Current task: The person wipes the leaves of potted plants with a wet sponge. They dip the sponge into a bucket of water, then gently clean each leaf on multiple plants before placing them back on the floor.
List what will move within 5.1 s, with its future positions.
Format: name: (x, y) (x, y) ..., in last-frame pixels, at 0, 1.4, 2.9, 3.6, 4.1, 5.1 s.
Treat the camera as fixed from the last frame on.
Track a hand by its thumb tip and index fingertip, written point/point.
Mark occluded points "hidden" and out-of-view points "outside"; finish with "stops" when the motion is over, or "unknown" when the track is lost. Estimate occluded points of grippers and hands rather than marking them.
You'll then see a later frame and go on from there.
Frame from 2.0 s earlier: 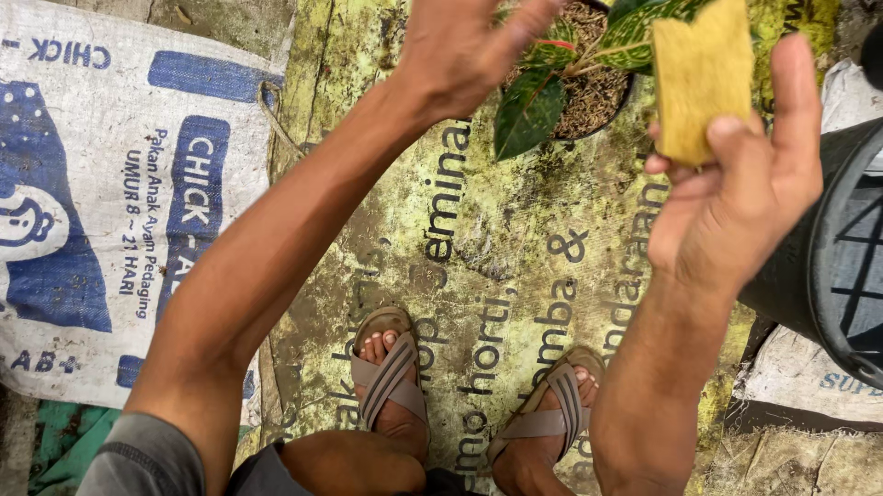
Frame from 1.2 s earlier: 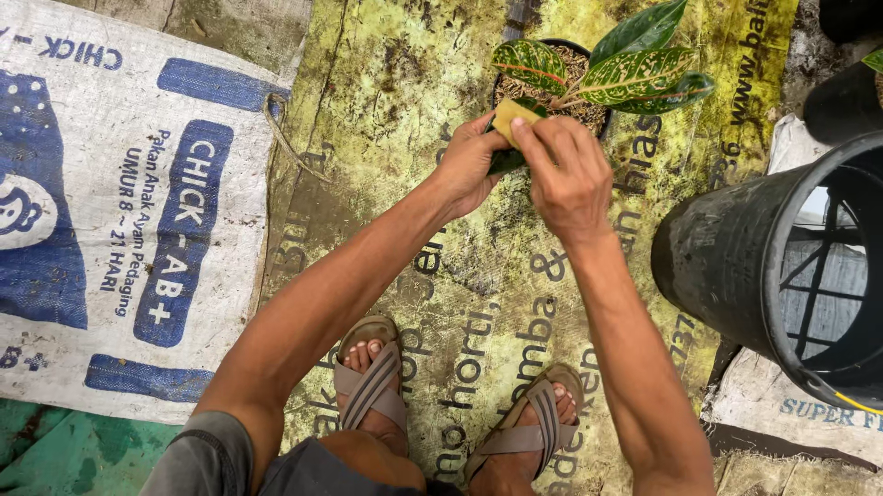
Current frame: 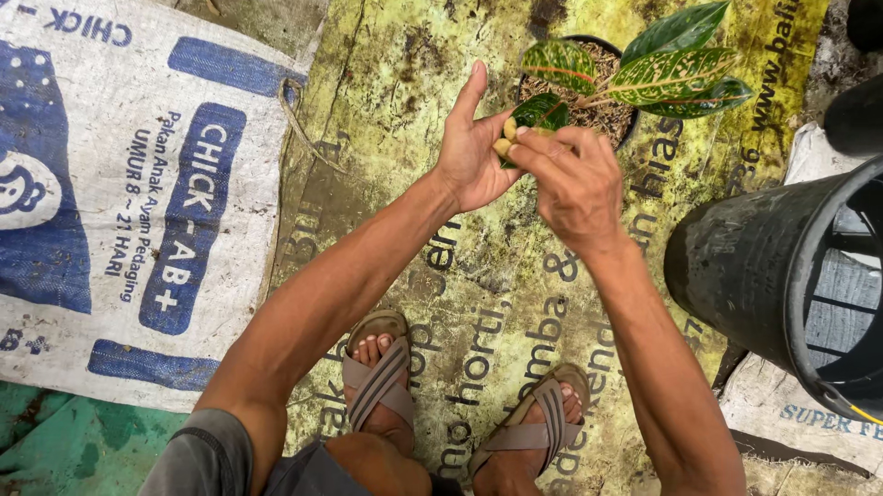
yellow sponge: (510, 136) (495, 171) (565, 87) (562, 183) (572, 128) outside
left hand: (473, 62)/(546, 112) (468, 71)/(546, 110) (537, 100)/(538, 105) (510, 68)/(520, 71) (526, 123)/(545, 111) (481, 140)/(487, 132)
right hand: (544, 146)/(526, 142) (531, 183)/(512, 175) (564, 114)/(580, 87) (576, 191)/(586, 168) (593, 153)/(592, 127) (841, 280)/(849, 264)

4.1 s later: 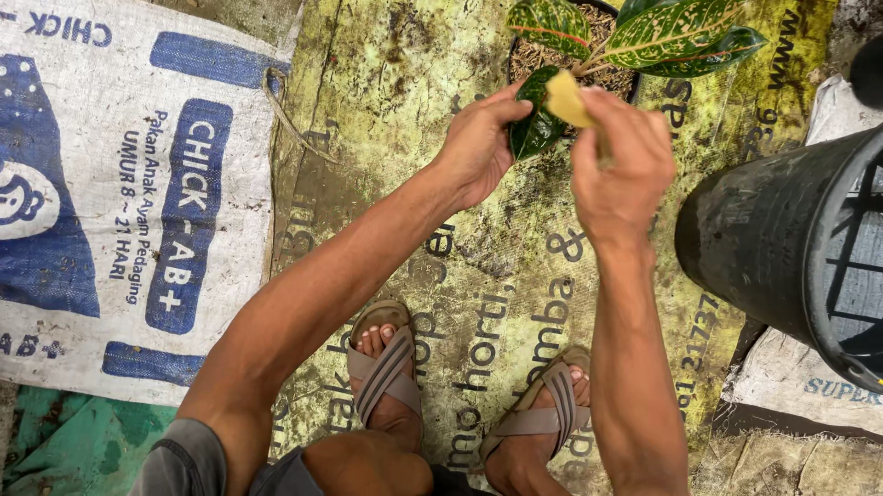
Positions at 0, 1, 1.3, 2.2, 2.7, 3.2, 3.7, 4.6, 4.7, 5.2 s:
yellow sponge: (567, 99) outside outside (859, 235) stops
small potted plant with five speckled leaves: (574, 62) (574, 62) (574, 62) (568, 64) outside hidden hidden hidden hidden hidden
left hand: (520, 97)/(540, 83) (476, 119)/(482, 110) (494, 122)/(498, 104) (511, 87)/(509, 75) (553, 36)/(548, 30) unknown
right hand: (591, 124)/(588, 96) (869, 246)/(877, 228) (863, 276)/(867, 261) (626, 93)/(612, 96) (771, 52)/(744, 47) unknown

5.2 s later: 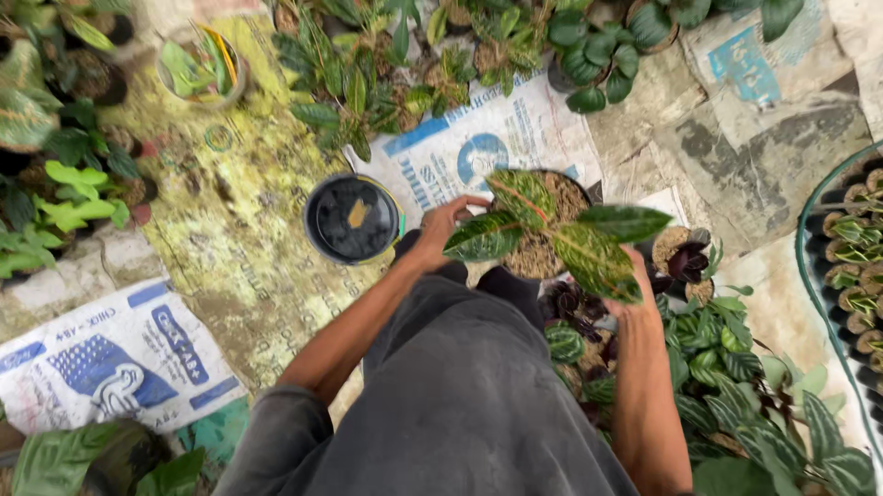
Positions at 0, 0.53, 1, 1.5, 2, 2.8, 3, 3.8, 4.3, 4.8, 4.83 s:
small potted plant with five speckled leaves: (541, 226) (526, 149) (499, 139) (447, 139) (439, 162) stops
potted plant with a few yellow-green leaves: (397, 110) (397, 110) (397, 110) (397, 110) (397, 110) (402, 111) (408, 107) (418, 8) (415, 25) stops
left hand: (481, 235)/(484, 206) (485, 173)/(482, 152) (477, 165)/(469, 153) (431, 151)/(426, 140) (411, 172)/(421, 170) (433, 186)/(422, 176) (437, 187)/(425, 177) (438, 186)/(429, 177) (438, 185)/(427, 176) stops
right hand: (607, 239)/(594, 233) (572, 130)/(563, 130) (527, 127)/(528, 126) (460, 129)/(449, 122) (436, 131)/(428, 129) (418, 113)/(418, 113) (432, 105)/(430, 106) (441, 2)/(441, 4) (433, 25)/(433, 23) (431, 32)/(430, 33) (431, 31)/(430, 32)

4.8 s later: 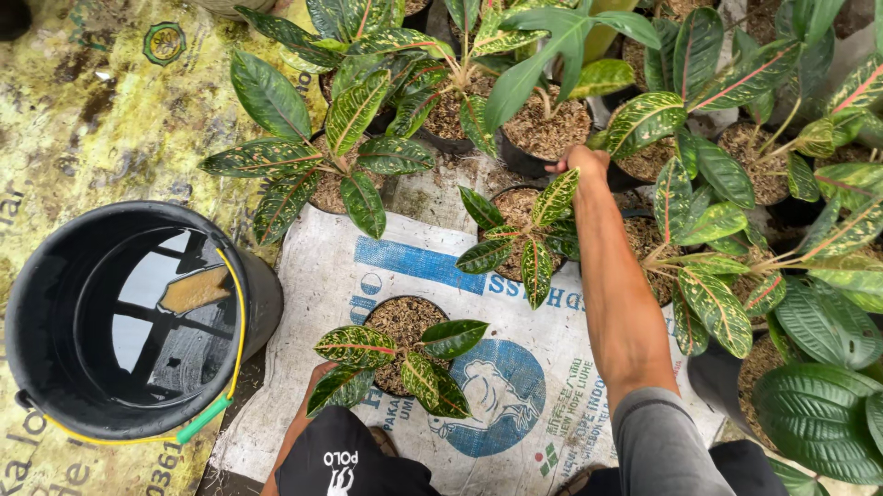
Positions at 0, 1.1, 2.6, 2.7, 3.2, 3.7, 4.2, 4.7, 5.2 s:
small potted plant with five speckled leaves: (407, 346) (407, 346) (414, 223) (414, 223) (425, 212) stops
potted plant with a few yellow-green leaves: (546, 123) (542, 139) (536, 146) stops
left hand: (375, 368)/(373, 337) (376, 371)/(372, 341) (377, 202)/(373, 180) (395, 194)/(386, 164) (362, 236)/(369, 214) (403, 293)/(403, 259) (389, 350)/(406, 282) (404, 369)/(415, 321) (419, 372)/(426, 324)
right hand: (565, 149)/(562, 148) (562, 167)/(568, 167) (441, 233)/(453, 229) (447, 229)/(446, 233) (442, 225)/(453, 220) (443, 228)/(452, 223) (498, 288)/(497, 276) (646, 300)/(632, 287) (647, 288)/(647, 281)

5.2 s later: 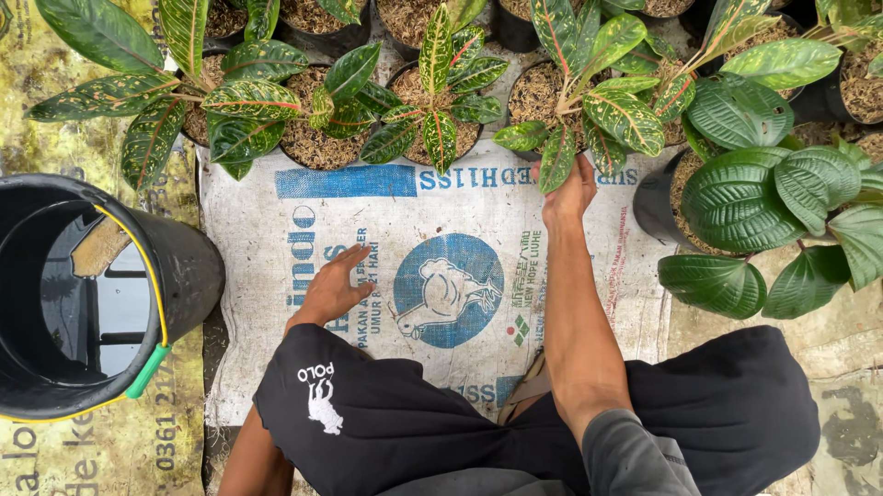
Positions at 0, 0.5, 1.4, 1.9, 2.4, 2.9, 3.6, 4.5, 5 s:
large potted plant with long pink-veined leaves: (555, 107) (551, 106) hidden hidden hidden hidden hidden hidden outside
left hand: (376, 287)/(372, 241) (386, 267)/(379, 220) unknown
right hand: (571, 137)/(572, 133) (579, 126)/(585, 121) unknown

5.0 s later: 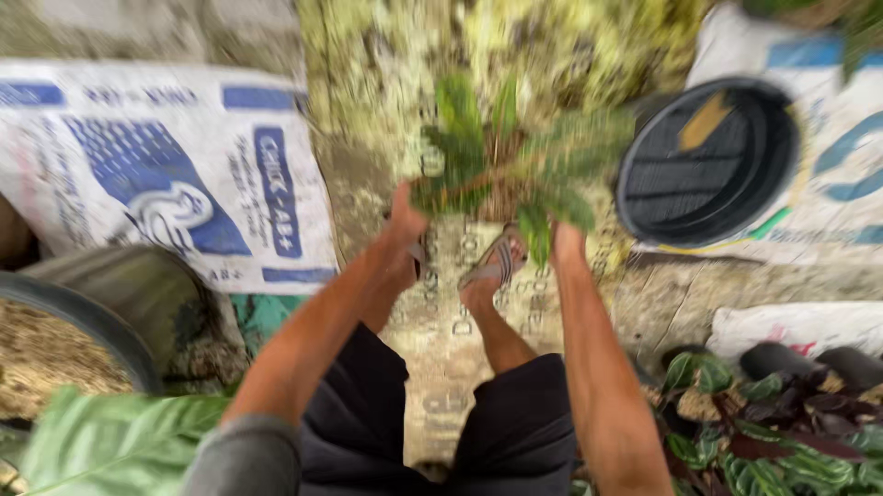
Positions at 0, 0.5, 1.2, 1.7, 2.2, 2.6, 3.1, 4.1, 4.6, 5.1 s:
yellow sponge: (704, 123) (704, 123) (704, 123) (704, 123) (700, 113) (696, 130) (716, 147) (520, 104) (520, 106) (557, 138)
large potted plant with long pink-veined leaves: (494, 176) (534, 54) (521, 34) (527, 32) (537, 67) (524, 57) (525, 69) stops
left hand: (429, 163)/(447, 166) (503, 52)/(491, 43) (490, 87)/(495, 80) (491, 53)/(490, 42) (503, 49)/(508, 48) (487, 62)/(490, 65) (528, 90)/(540, 103) (521, 117)/(548, 79) (521, 88)/(541, 73) (491, 8)/outside
right hand: (564, 177)/(554, 165) (586, 48)/(574, 32) (635, 113)/(635, 105) (713, 143)/(734, 133) (683, 107)/(721, 80) (684, 137)/(701, 108) (712, 121)/(734, 125) (533, 99)/(527, 87) (534, 113)/(531, 100) (580, 118)/(581, 108)

